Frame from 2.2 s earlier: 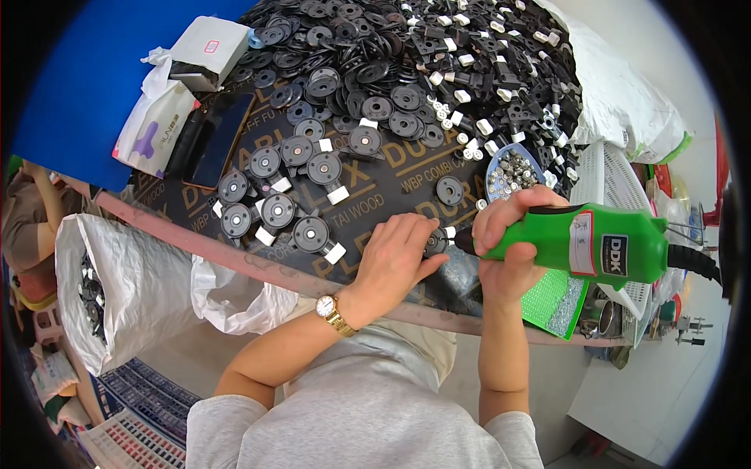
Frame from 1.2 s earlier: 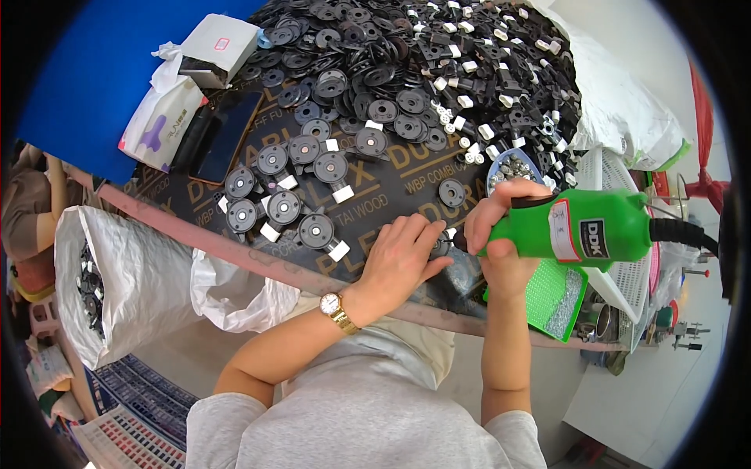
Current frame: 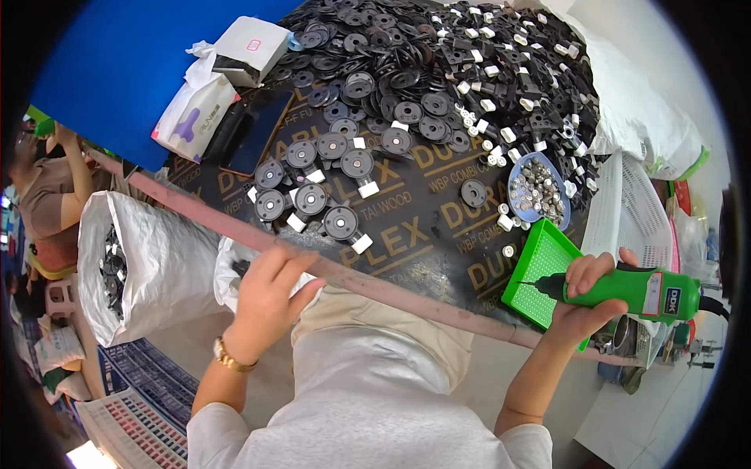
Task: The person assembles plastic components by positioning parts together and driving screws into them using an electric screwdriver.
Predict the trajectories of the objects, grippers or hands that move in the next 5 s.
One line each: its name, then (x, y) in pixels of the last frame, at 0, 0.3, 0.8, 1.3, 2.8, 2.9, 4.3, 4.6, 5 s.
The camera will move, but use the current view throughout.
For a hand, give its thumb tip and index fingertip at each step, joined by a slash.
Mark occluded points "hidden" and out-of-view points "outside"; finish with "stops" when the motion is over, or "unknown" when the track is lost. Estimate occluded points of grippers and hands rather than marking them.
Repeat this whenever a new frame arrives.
green electric screwdriver: (628, 292) (636, 293) (626, 264) (623, 263) (570, 251) (565, 251) (624, 264) (624, 260) (642, 284)
black disc assembly with white tip: (340, 223) (343, 226) (425, 262) (434, 254) (454, 250) (454, 251) (449, 241) (450, 241) (463, 249)
left hand: (318, 286)/(313, 248) (339, 258)/(343, 225) (409, 287)/(421, 264) (419, 284)/(433, 255) (445, 287)/(456, 254) (445, 287)/(455, 254) (431, 279)/(447, 246) (430, 281)/(449, 246) (438, 286)/(460, 255)
right hand: (626, 315)/(623, 244) (629, 307)/(632, 248) (609, 275)/(613, 224) (603, 273)/(608, 228) (498, 271)/(519, 199) (487, 268)/(514, 200) (605, 276)/(609, 224) (600, 266)/(606, 225) (627, 305)/(630, 227)

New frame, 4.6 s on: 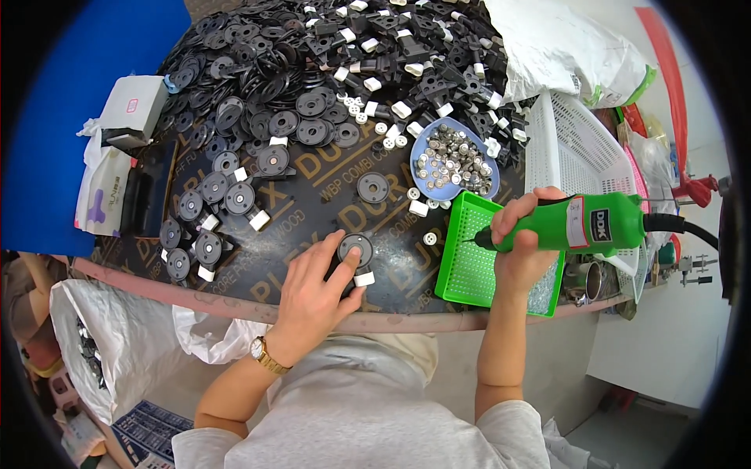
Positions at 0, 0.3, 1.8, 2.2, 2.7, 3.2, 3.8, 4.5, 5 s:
green electric screwdriver: (568, 224) (592, 269) (583, 257) (572, 238) (571, 249) (467, 294) (444, 262) (592, 283) (585, 269)
black disc assembly with white tip: (356, 250) (374, 253) (365, 253) (346, 264) (344, 267) (357, 270) (359, 268) (197, 324) hidden
left hand: (354, 291)/(358, 253) (362, 294)/(374, 258) (365, 294)/(365, 258) (340, 284)/(344, 268) (351, 291)/(344, 272) (361, 294)/(359, 272) (367, 295)/(361, 278) (214, 344)/(201, 336) (228, 278)/(219, 255)
right hand: (534, 244)/(539, 184) (569, 305)/(563, 189) (559, 303)/(551, 180) (548, 265)/(541, 191) (530, 257)/(550, 198) (408, 358)/(401, 213) (334, 270)/(389, 211) (577, 305)/(582, 224) (560, 289)/(566, 209)

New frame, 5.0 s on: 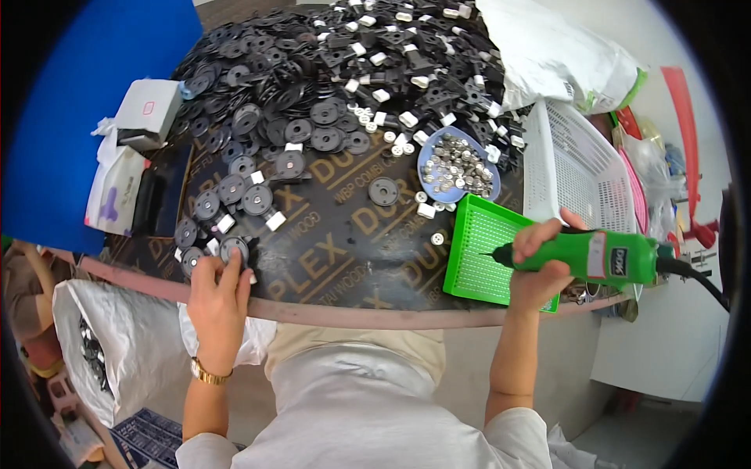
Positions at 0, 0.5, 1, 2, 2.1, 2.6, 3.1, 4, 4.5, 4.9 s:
green electric screwdriver: (584, 256) (573, 242) (587, 245) (488, 178) (490, 188) (577, 235) (566, 238) (482, 189) (505, 181) (554, 242)
black disc assembly with white tip: (233, 251) (314, 266) (384, 251) (394, 254) (398, 255) (386, 246) (386, 245) (391, 246) (393, 247) (426, 264)
left hand: (245, 276)/(237, 253) (315, 296)/(317, 267) (358, 265)/(388, 253) (375, 285)/(398, 256) (382, 288)/(402, 254) (371, 285)/(398, 247) (382, 284)/(398, 247) (391, 284)/(397, 248) (395, 285)/(401, 249) (418, 300)/(431, 264)
right hand: (563, 273)/(565, 205) (549, 264)/(545, 198) (556, 265)/(551, 195) (394, 196)/(429, 172) (403, 205)/(439, 170) (555, 255)/(544, 196) (534, 258)/(530, 200) (381, 222)/(417, 173) (427, 224)/(440, 149) (516, 300)/(484, 193)

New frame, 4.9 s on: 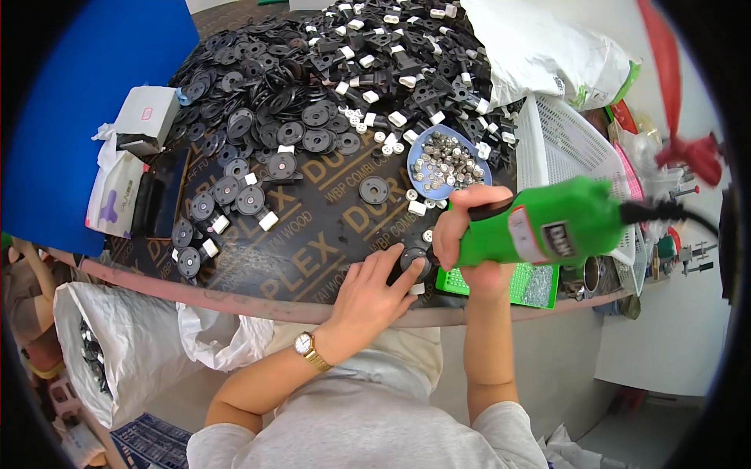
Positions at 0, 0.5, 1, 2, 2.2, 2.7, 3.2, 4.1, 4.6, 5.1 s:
green electric screwdriver: (534, 229) (555, 238) (556, 244) (478, 190) (460, 169) (492, 207) (559, 246) (562, 245) (505, 163) (449, 139)
black disc assembly with white tip: (414, 261) (352, 250) (353, 251) (368, 242) (366, 242) (370, 250) (220, 337) hidden hidden hidden
black disc assembly with white tip: (282, 165) (282, 165) (282, 165) (282, 165) (282, 165) (282, 165) (282, 165) (282, 165) (363, 219) (363, 220)
left hand: (408, 298)/(419, 261) (356, 274)/(358, 252) (357, 274)/(358, 253) (376, 262)/(368, 207) (375, 263)/(368, 211) (374, 270)/(373, 236) (221, 333)/(222, 330) (289, 216)/(278, 183) (355, 242)/(363, 219) (357, 241)/(362, 218)
right hand: (497, 289)/(462, 184) (530, 275)/(513, 193) (533, 281)/(515, 198) (418, 245)/(408, 157) (361, 209)/(394, 162) (441, 266)/(439, 157) (547, 287)/(529, 205) (543, 277)/(539, 194) (476, 210)/(451, 118) (414, 187)/(400, 118)

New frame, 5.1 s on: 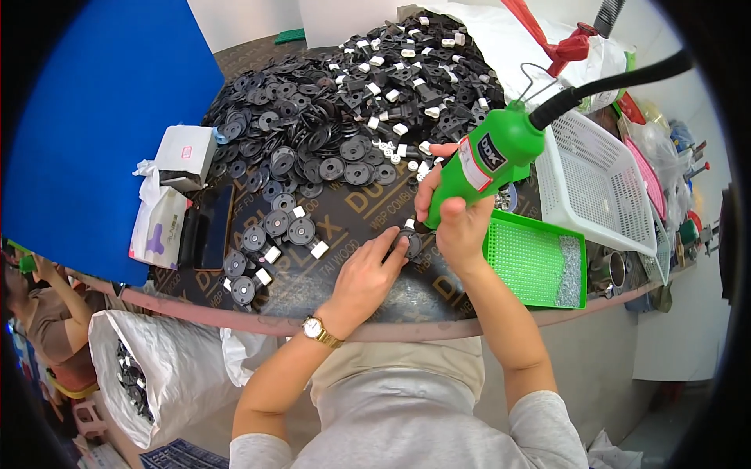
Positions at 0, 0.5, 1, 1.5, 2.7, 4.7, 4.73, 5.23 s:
green electric screwdriver: (479, 164) (436, 148) (581, 178) (596, 245) (516, 179) (575, 246) (574, 246) (525, 193)
black disc assembly with white tip: (406, 243) (405, 244) (403, 245) (411, 247) (412, 253) stops
left hand: (401, 262)/(405, 241) (403, 262)/(405, 247) (404, 260)/(401, 246) (404, 269)/(404, 254) (413, 274)/(405, 259) (411, 271)/(406, 260) (412, 272)/(407, 261) (411, 274)/(412, 263)
right hand: (457, 208)/(434, 149) (376, 181)/(416, 158) (538, 196)/(525, 158) (585, 278)/(560, 216) (485, 221)/(459, 158) (544, 281)/(537, 222) (542, 281)/(536, 223) (491, 248)/(460, 162)

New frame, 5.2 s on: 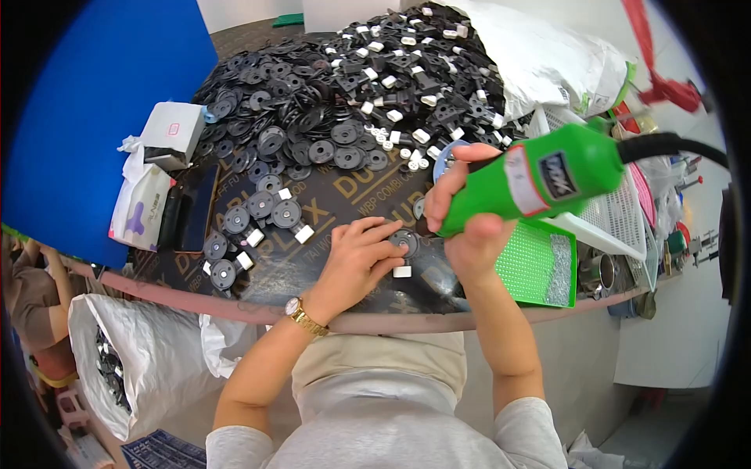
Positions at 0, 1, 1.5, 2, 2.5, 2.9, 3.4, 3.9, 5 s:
green electric screwdriver: (528, 179) (501, 159) (555, 189) (573, 225) (590, 240) (582, 247) (498, 174) (435, 145) (608, 251)
left hand: (398, 264)/(400, 252) (399, 259)/(393, 245) (387, 240)/(390, 234) (377, 247)/(398, 235) (377, 250)/(399, 244) (388, 259)/(404, 256) (404, 287)/(409, 252) (398, 276)/(405, 254) (259, 343)/(249, 332)
right hand: (494, 234)/(459, 146) (470, 207)/(439, 145) (565, 234)/(491, 140) (597, 286)/(541, 158) (606, 316)/(573, 173) (584, 319)/(541, 177) (465, 221)/(438, 152) (355, 197)/(393, 167) (608, 272)/(592, 206)

